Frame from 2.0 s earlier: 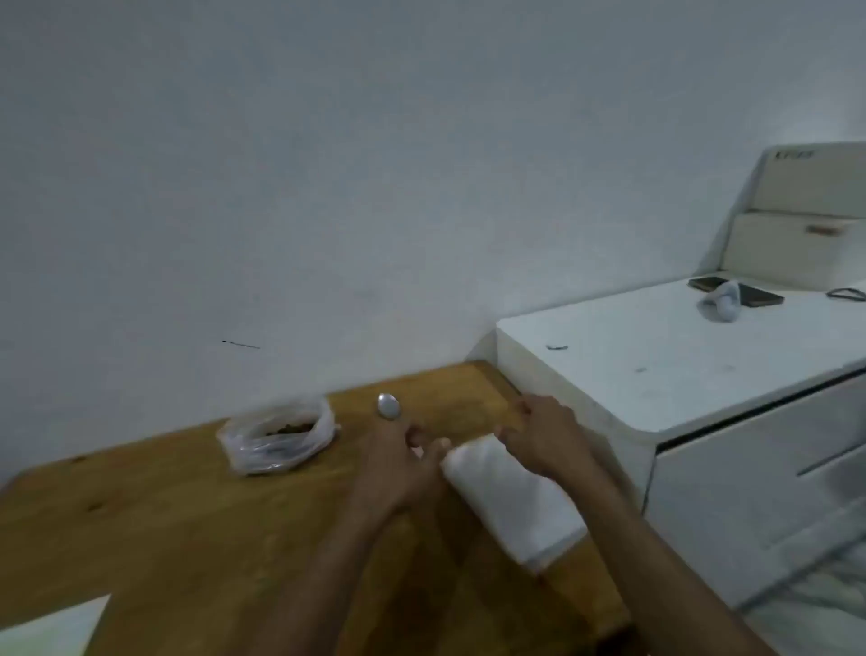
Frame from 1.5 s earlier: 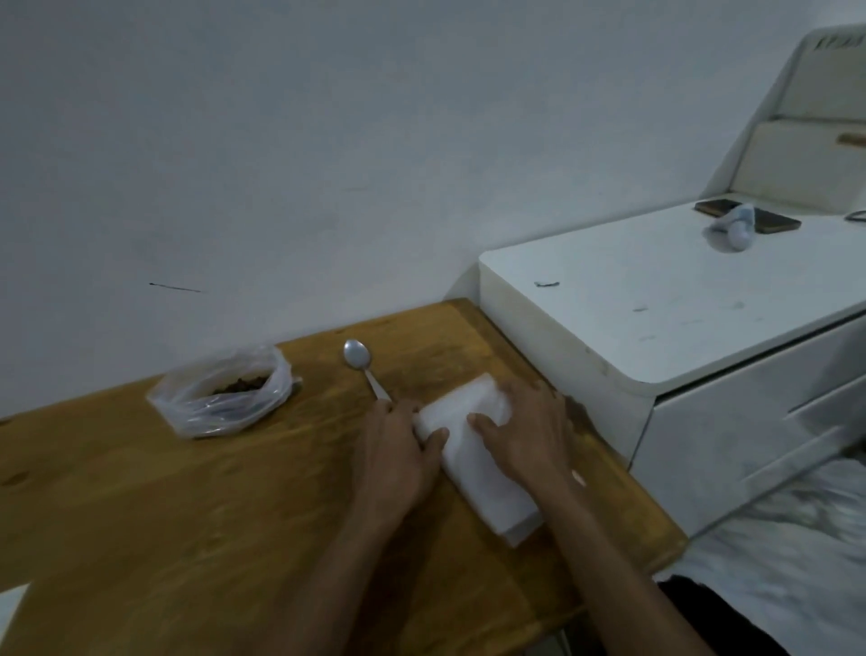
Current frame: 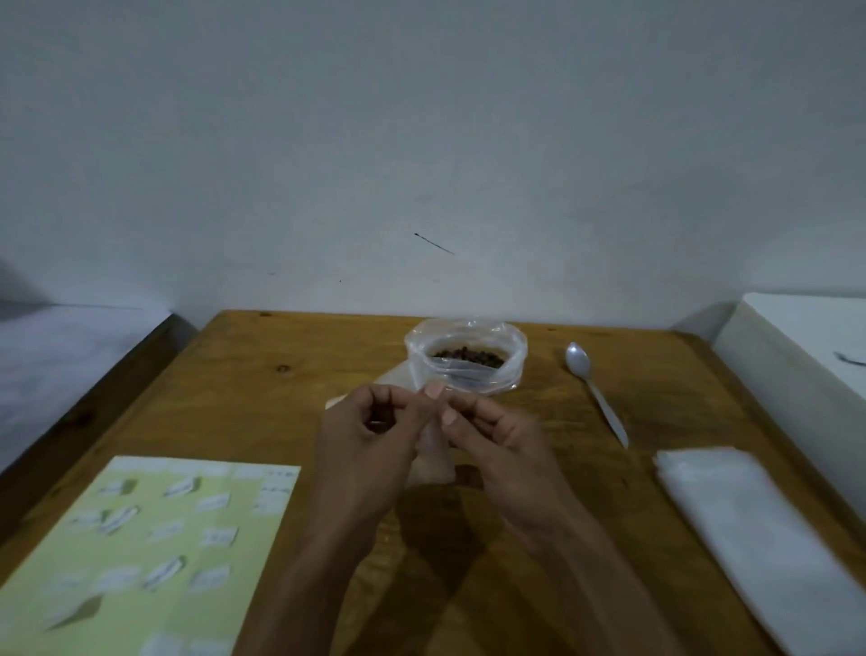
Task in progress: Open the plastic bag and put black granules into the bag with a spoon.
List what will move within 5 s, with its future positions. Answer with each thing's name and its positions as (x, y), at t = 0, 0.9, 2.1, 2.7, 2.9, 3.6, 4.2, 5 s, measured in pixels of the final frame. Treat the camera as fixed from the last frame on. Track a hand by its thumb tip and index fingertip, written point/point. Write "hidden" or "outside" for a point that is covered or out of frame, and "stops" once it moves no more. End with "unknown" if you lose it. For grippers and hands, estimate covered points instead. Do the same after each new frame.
metal spoon: (595, 391) (595, 391) (595, 391) (591, 387) (591, 388) (520, 354) (526, 379) (491, 358)
clear zip plastic bag: (413, 433) (440, 436) (418, 459) (404, 441) (407, 437) (428, 427) (427, 434) (415, 421)
left hand: (437, 382)/(426, 402) (441, 413)/(434, 439) (458, 534)/(448, 389) (451, 472)/(416, 373) (457, 462)/(414, 364) (470, 474)/(454, 369) (467, 493)/(453, 376) (464, 430)/(411, 351)
right hand: (443, 411)/(421, 398) (476, 410)/(475, 420) (443, 459)/(432, 411) (590, 392)/(604, 399) (597, 397)/(604, 401) (532, 348)/(533, 356) (543, 365)/(532, 371) (513, 342)/(502, 356)

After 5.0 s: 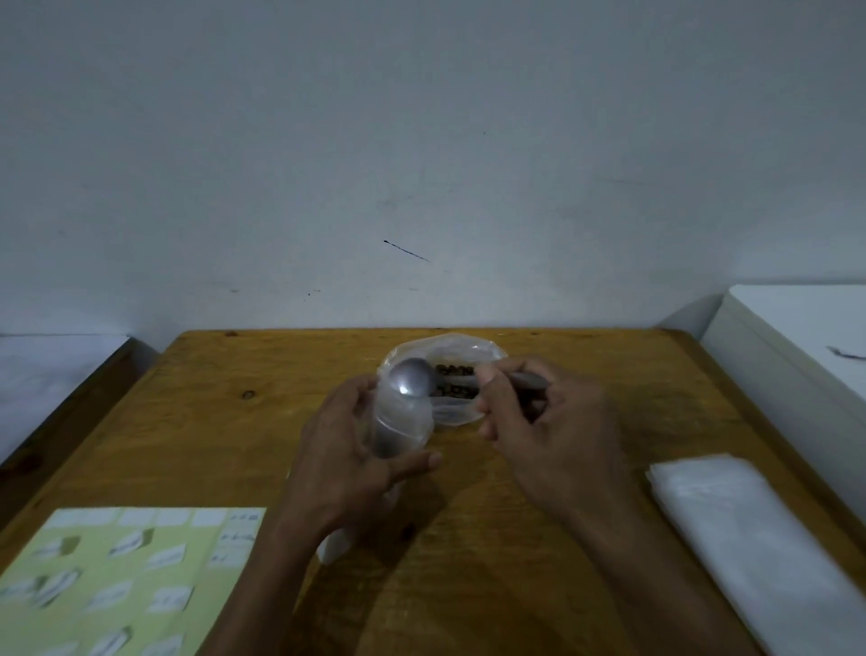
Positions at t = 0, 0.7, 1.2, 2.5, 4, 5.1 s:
metal spoon: (463, 381) (503, 392) (496, 401) (504, 403) hidden (493, 400)
clear zip plastic bag: (386, 453) (383, 444) (387, 444) (391, 440) (384, 402) (343, 523)
left hand: (440, 459)/(380, 372) (436, 465)/(377, 370) (446, 466)/(388, 368) (446, 468)/(394, 364) (347, 367)/(341, 351) (303, 464)/(324, 443)
right hand: (485, 366)/(474, 382) (527, 383)/(517, 384) (529, 386)/(515, 399) (543, 395)/(525, 408) (422, 352)/(414, 341) (340, 454)/(346, 452)

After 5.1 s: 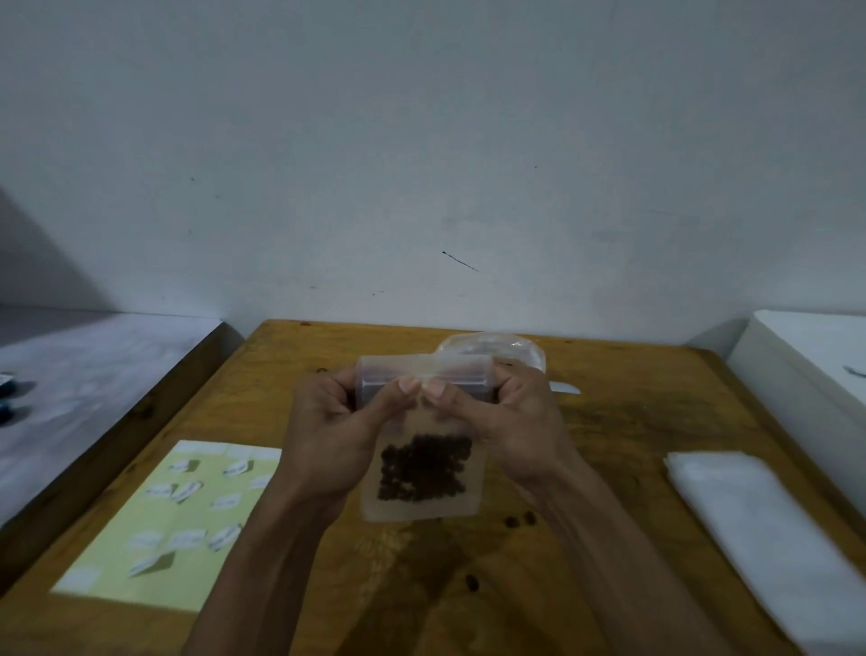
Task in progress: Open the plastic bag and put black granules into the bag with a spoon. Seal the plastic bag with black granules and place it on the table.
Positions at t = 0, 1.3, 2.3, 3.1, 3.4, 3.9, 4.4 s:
clear zip plastic bag: (424, 441) (392, 540) (374, 541) stops
clear zip plastic bag: hidden hidden (776, 551) (772, 539) (791, 537) (817, 512) (518, 446)
left hand: (410, 383)/(417, 377) (373, 461)/(357, 483) (478, 415)/(453, 400) (704, 479)/(684, 463) (716, 469)/(700, 447) (721, 418)/(702, 403) (495, 361)/(469, 354)
right hand: (429, 385)/(429, 389) (422, 466)/(426, 470) (517, 428)/(524, 403) (739, 487)/(773, 464) (760, 484)/(806, 462) (793, 428)/(803, 412) (538, 373)/(544, 381)

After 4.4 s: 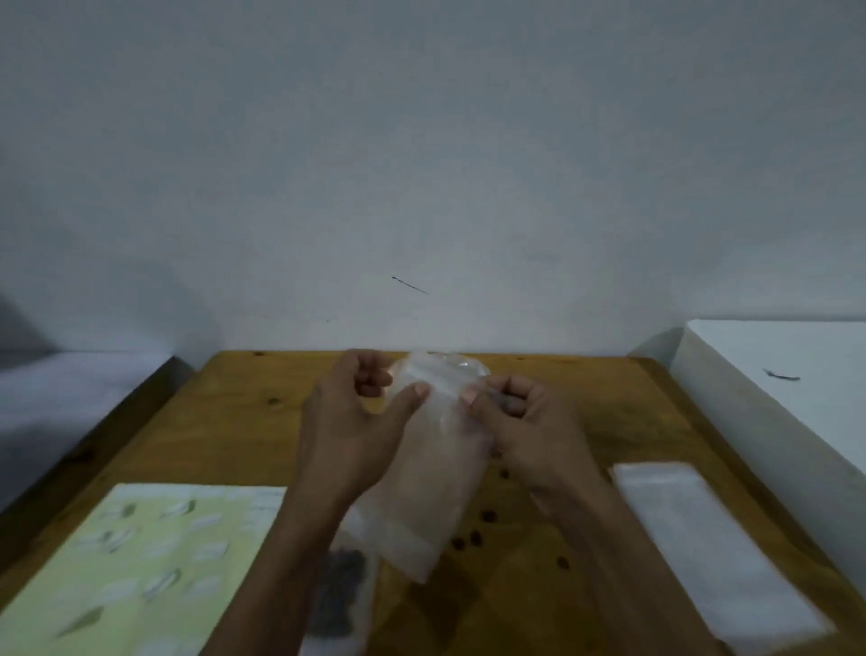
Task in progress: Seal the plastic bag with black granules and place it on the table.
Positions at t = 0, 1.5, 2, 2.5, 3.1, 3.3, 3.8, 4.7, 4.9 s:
metal spoon: (475, 403) (475, 403) (467, 399) (459, 395) (470, 384) (475, 396) (481, 379) (451, 401) (461, 395)
clear zip plastic bag: (425, 467) (361, 397) (358, 402) (347, 402) (386, 404) stops
left hand: (421, 383)/(397, 378) (367, 383)/(355, 408) (402, 471)/(374, 338) (397, 440)/(358, 352) (421, 445)/(388, 372) (425, 446)/(391, 372) (425, 440)/(386, 370) stops
right hand: (462, 392)/(466, 400) (383, 395)/(386, 384) (382, 405)/(377, 367) (477, 382)/(483, 371) (474, 382)/(472, 376) (486, 387)/(472, 392) (513, 370)/(497, 375) (452, 430)/(443, 410) (459, 434)/(453, 406)

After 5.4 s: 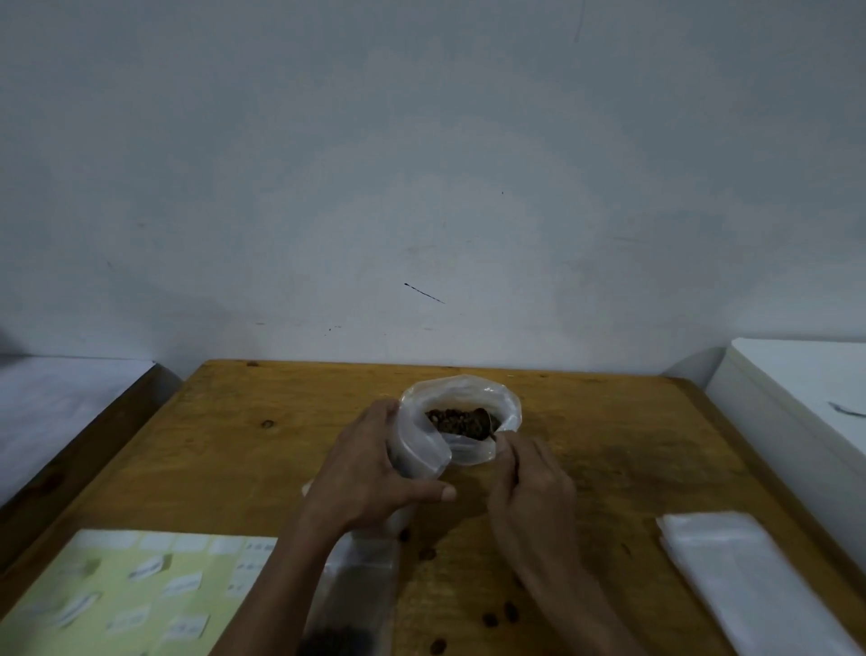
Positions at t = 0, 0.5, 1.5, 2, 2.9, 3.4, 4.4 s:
metal spoon: (494, 434) (523, 424) (491, 440) (508, 402) hidden hidden hidden
clear zip plastic bag: (410, 460) (412, 461) (412, 455) (411, 460) (387, 433) (386, 455) (428, 560)
left hand: (454, 493)/(408, 398) (457, 494)/(408, 400) (455, 483)/(407, 399) (454, 483)/(402, 397) (451, 424)/(362, 348) (338, 368)/(354, 358) (412, 427)/(418, 427)
right hand: (499, 445)/(488, 436) (557, 422)/(541, 420) (516, 431)/(500, 434) (547, 391)/(530, 396) (431, 400)/(442, 385) (454, 363)/(447, 360) (433, 435)/(435, 435)

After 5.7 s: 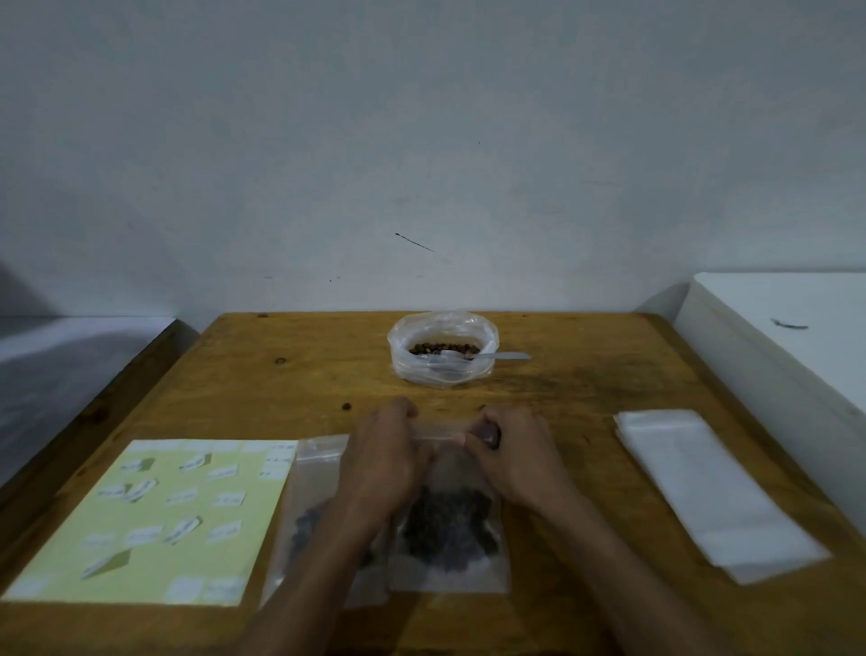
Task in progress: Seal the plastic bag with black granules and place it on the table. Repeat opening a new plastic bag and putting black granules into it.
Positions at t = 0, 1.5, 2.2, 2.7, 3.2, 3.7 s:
clear zip plastic bag: (710, 487) (710, 480) (516, 417) (406, 326) (411, 336) (411, 338)
left hand: (435, 441)/(417, 405) (657, 444)/(629, 405) (501, 353)/(509, 370) (413, 291)/(413, 322) (413, 304)/(424, 336) (413, 323)/(402, 355)
right hand: (457, 432)/(464, 436) (686, 427)/(724, 404) (545, 358)/(541, 361) (413, 330)/(411, 321) (435, 328)/(418, 319) (429, 330)/(427, 342)

